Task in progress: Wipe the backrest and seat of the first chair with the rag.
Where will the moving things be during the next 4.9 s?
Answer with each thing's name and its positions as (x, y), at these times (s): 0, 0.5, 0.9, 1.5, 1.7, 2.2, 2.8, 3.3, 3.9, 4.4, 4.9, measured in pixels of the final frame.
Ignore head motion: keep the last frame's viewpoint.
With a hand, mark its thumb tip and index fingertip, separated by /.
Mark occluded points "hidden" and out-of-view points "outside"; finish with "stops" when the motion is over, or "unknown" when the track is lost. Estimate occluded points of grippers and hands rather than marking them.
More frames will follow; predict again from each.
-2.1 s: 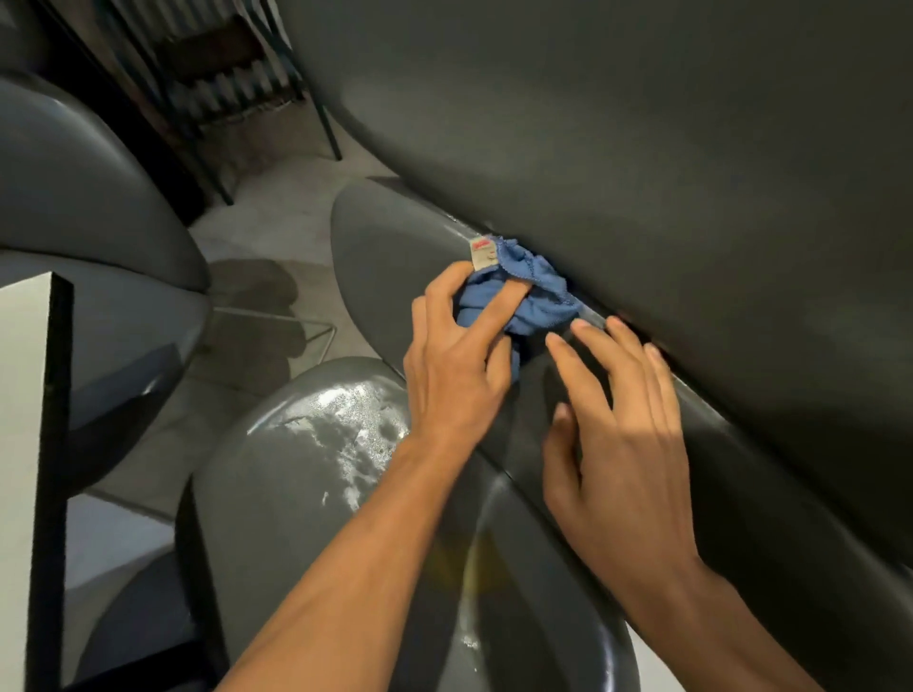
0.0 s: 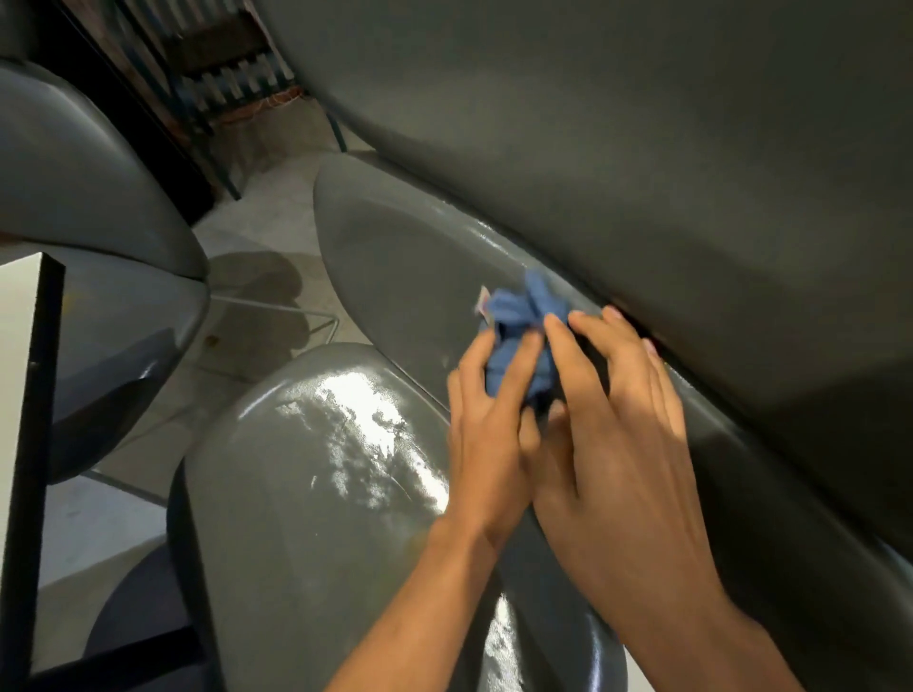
blue rag with white tag: (522, 335) (527, 308) (525, 381) (566, 522) (604, 488) (837, 614) (859, 684) outside (702, 691) (679, 645) (611, 595)
left hand: (529, 384)/(534, 323) (525, 379)/(524, 294) (525, 433)/(520, 360) (572, 558)/(564, 497) (617, 528)/(591, 456) (704, 639)/(870, 598) (624, 533)/(742, 494) (583, 553)/(649, 511) (574, 543)/(623, 516) (538, 534)/(574, 505) (473, 525)/(506, 504)
right hand: (555, 414)/(556, 317) (657, 562)/(672, 456) (712, 623)/(722, 515) (780, 684)/(851, 586) outside/(904, 657) outside/(907, 634) outside outside outside (685, 638)/(699, 644) (618, 585)/(630, 573)

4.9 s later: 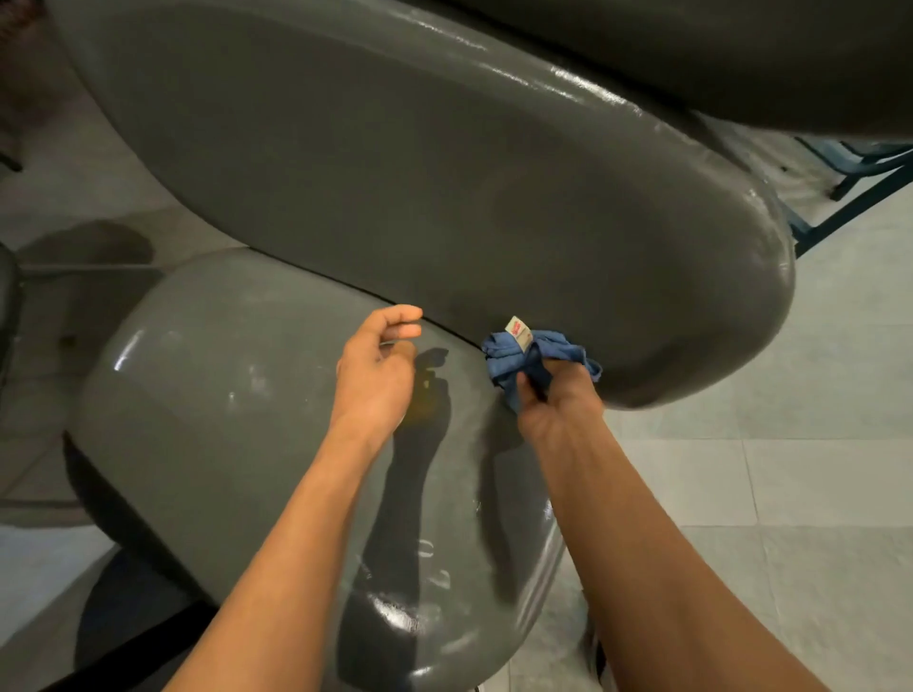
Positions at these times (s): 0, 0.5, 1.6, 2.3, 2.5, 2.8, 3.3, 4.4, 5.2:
blue rag with white tag: (536, 361) (550, 322) (517, 480) (454, 516) (444, 522) (381, 544) (202, 459) (385, 334) (505, 476)
left hand: (396, 352)/(417, 315) (382, 351)/(402, 315) (480, 484)/(486, 478) (473, 563)/(460, 513) (486, 577)/(481, 532) (404, 606)/(397, 560) (247, 484)/(213, 450) (390, 349)/(396, 322) (556, 511)/(564, 479)
right hand: (539, 349)/(547, 338) (558, 325)/(570, 321) (517, 460)/(516, 469) (501, 505)/(505, 472) (493, 504)/(496, 462) (461, 502)/(471, 443) (427, 545)/(455, 446) (448, 523)/(452, 442) (575, 480)/(572, 435)

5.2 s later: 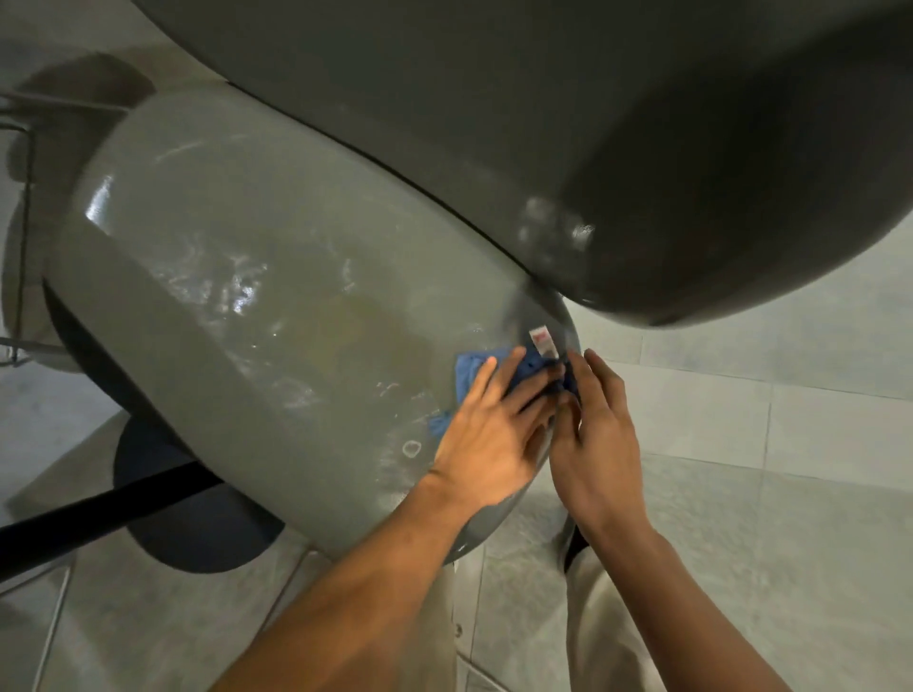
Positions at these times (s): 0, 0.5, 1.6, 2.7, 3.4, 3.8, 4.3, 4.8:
blue rag with white tag: (494, 382) (347, 293) (305, 170) (204, 195) (279, 350) (493, 447) (437, 376) (185, 332)
left hand: (541, 425)/(558, 394) (339, 325)/(350, 290) (294, 207)/(306, 175) (223, 234)/(210, 195) (301, 386)/(279, 353) (483, 499)/(490, 445) (454, 412)/(445, 359) (202, 357)/(170, 325)
right hand: (566, 397)/(573, 348) (444, 377)/(467, 315) (409, 402)/(442, 322) (440, 407)/(439, 327) (526, 408)/(507, 362) (542, 397)/(528, 355) (475, 380)/(479, 326) (387, 398)/(421, 302)

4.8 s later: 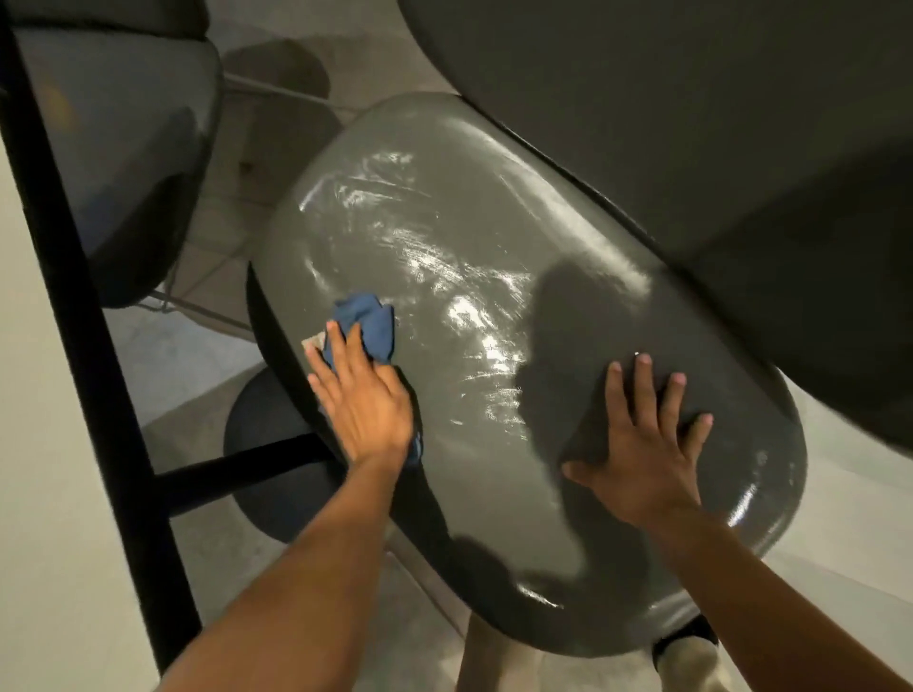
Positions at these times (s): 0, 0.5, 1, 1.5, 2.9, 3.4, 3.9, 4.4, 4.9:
blue rag with white tag: (364, 340) (455, 173) (387, 153) (333, 340) (689, 535) (621, 473) (355, 364) (354, 343) (491, 258)
left hand: (375, 368)/(351, 330) (445, 209)/(445, 161) (388, 199)/(376, 147) (370, 361)/(327, 340) (662, 588)/(685, 526) (614, 518)/(618, 462) (369, 393)/(344, 360) (365, 376)/(347, 341) (473, 291)/(478, 252)
right hand: (561, 457)/(620, 361) (556, 451)/(620, 355) (558, 450)/(626, 356) (577, 449)/(623, 356) (802, 590)/(772, 539) (704, 524)/(724, 465) (568, 482)/(621, 396) stops

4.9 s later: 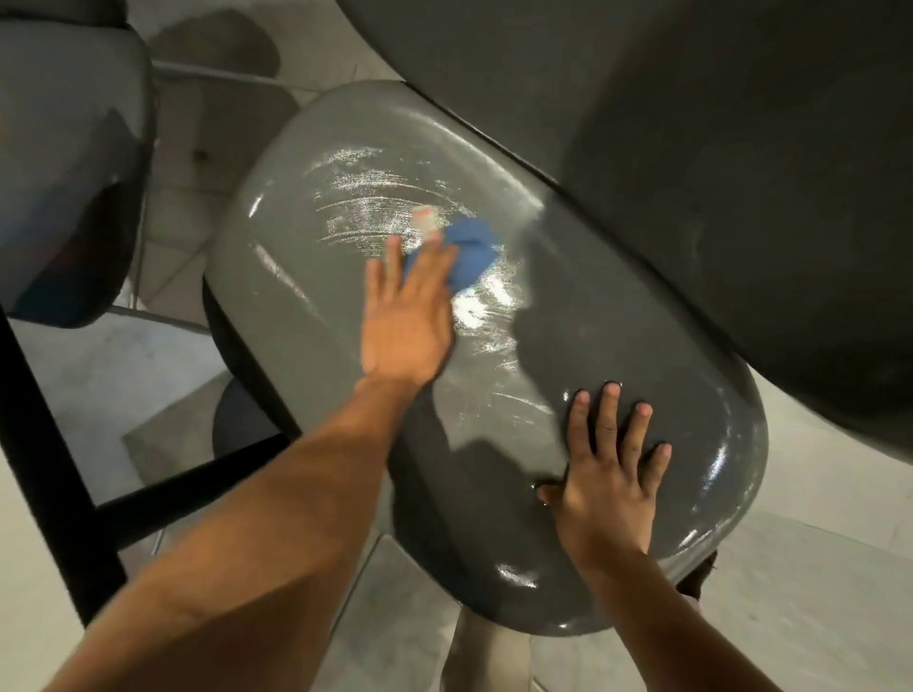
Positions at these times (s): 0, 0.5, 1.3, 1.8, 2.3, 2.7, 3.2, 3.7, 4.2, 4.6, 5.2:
blue rag with white tag: (454, 257) (518, 222) (674, 478) (699, 407) (468, 508) (524, 493) (486, 402) (412, 318) (276, 166) (316, 174) (363, 286)
left hand: (437, 293)/(440, 251) (528, 253)/(523, 208) (650, 518)/(667, 473) (693, 434)/(704, 388) (467, 549)/(459, 506) (516, 537)/(519, 492) (482, 436)/(493, 396) (415, 357)/(413, 316) (291, 184)/(261, 157) (328, 209)/(313, 176) (381, 310)/(356, 278)
right hand: (543, 479)/(588, 391) (543, 475)/(593, 386) (711, 509)/(747, 452) (763, 550)/(761, 494) (735, 552)/(729, 511) (625, 499)/(645, 437) (536, 406)/(554, 338) (473, 386)/(514, 294) (471, 399)/(513, 297) (470, 402)/(511, 295) (556, 424)/(591, 341)

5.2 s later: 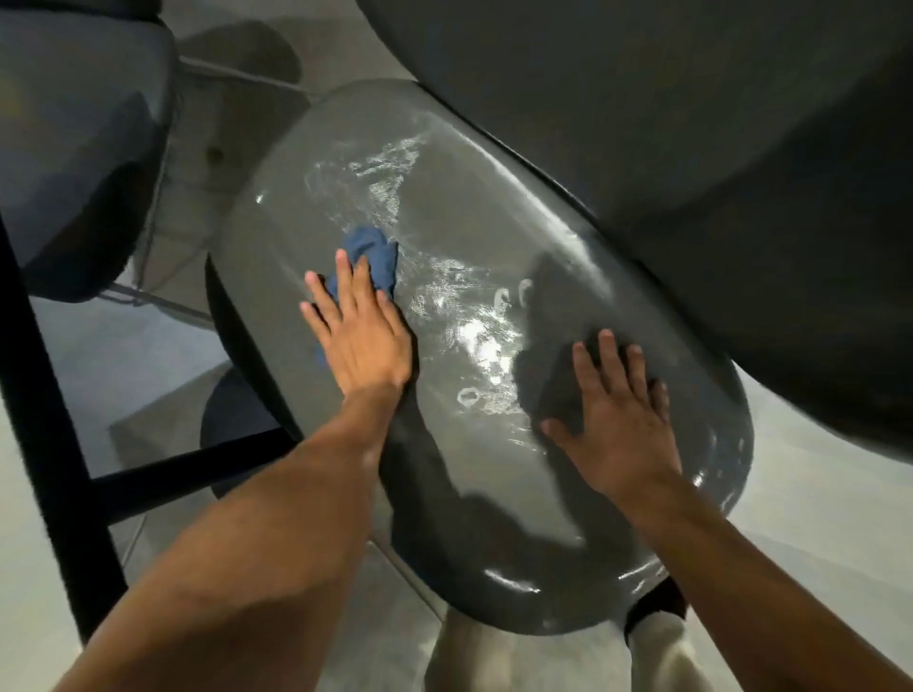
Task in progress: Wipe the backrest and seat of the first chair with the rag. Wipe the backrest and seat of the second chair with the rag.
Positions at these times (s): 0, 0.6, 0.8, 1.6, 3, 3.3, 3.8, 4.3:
blue rag with white tag: (364, 271) (466, 352) (547, 325) (594, 486) outside hidden hidden hidden
left hand: (380, 295)/(358, 264) (465, 385)/(462, 349) (553, 355)/(546, 316) (578, 504)/(553, 456) outside unknown
right hand: (545, 414)/(583, 334) (635, 491)/(682, 417) (647, 507)/(701, 432) (622, 477)/(629, 398) outside unknown

